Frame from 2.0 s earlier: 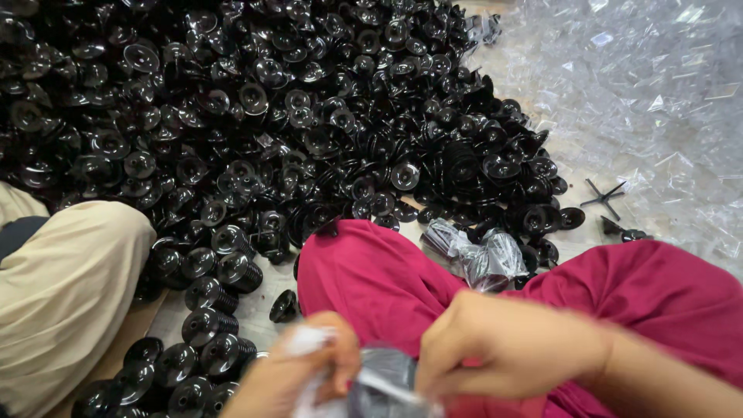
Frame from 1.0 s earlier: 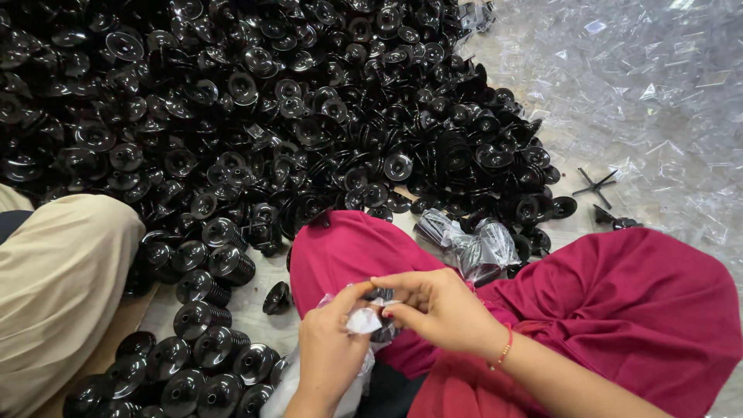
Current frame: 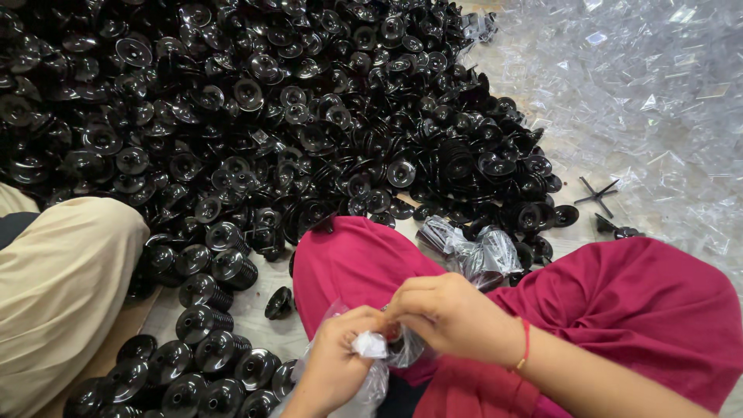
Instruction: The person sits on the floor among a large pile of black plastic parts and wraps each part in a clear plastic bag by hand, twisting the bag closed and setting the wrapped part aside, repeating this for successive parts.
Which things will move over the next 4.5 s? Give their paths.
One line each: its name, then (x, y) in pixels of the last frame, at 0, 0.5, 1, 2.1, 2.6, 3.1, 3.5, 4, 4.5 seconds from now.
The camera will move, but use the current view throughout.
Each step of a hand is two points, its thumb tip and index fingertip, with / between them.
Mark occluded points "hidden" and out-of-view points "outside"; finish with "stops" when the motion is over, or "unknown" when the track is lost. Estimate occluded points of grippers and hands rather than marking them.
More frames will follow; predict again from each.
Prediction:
bunch of clear plastic bags: (365, 385) (315, 381) (322, 379) (311, 377) (315, 378) (354, 395) (275, 329) (282, 327) (273, 338)
left hand: (384, 343)/(397, 331) (399, 334)/(400, 320) (396, 336)/(405, 324) (406, 357)/(415, 342) (406, 344)/(410, 337) (390, 336)/(390, 330) (380, 351)/(391, 332) (381, 346)/(389, 327) (368, 360)/(382, 329)
right hand: (401, 319)/(390, 316) (404, 325)/(394, 320) (418, 311)/(396, 287) (430, 329)/(428, 325) (432, 346)/(433, 343) (415, 355)/(402, 322) (405, 346)/(395, 338) (399, 322)/(389, 326) (406, 314)/(412, 310)

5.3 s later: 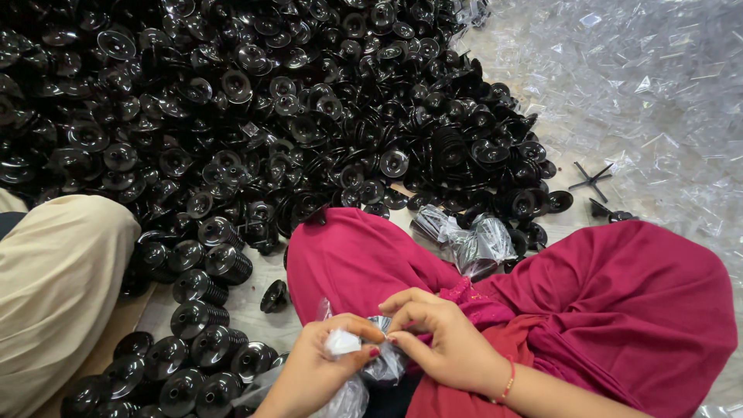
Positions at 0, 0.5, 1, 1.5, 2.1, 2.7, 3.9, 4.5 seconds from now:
bunch of clear plastic bags: (339, 395) (283, 373) (280, 371) (271, 367) (268, 371) (269, 375) (324, 395) (273, 382)
stack of black plastic discs in a clear bag: (384, 353) (384, 351) (380, 359) (376, 359) (375, 362) (375, 350) (379, 356) (371, 344)
left hand: (368, 356)/(374, 345) (377, 346)/(382, 328) (363, 351)/(372, 340) (366, 349)/(372, 340) (364, 352)/(372, 343) (353, 346)/(362, 334) (370, 348)/(378, 342) (356, 343)/(370, 324)
right hand: (396, 340)/(397, 339) (390, 334)/(391, 336) (390, 336)/(370, 324) (384, 334)/(383, 326) (382, 335)/(378, 330) (381, 335)/(367, 325) (386, 326)/(387, 323) (386, 328)/(384, 329)

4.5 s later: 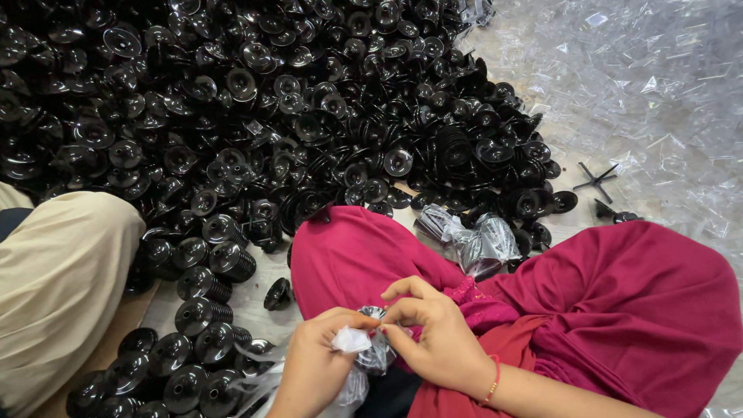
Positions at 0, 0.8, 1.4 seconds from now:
right hand: (389, 328)/(388, 328) (387, 331)/(369, 320) (381, 329)/(378, 323)

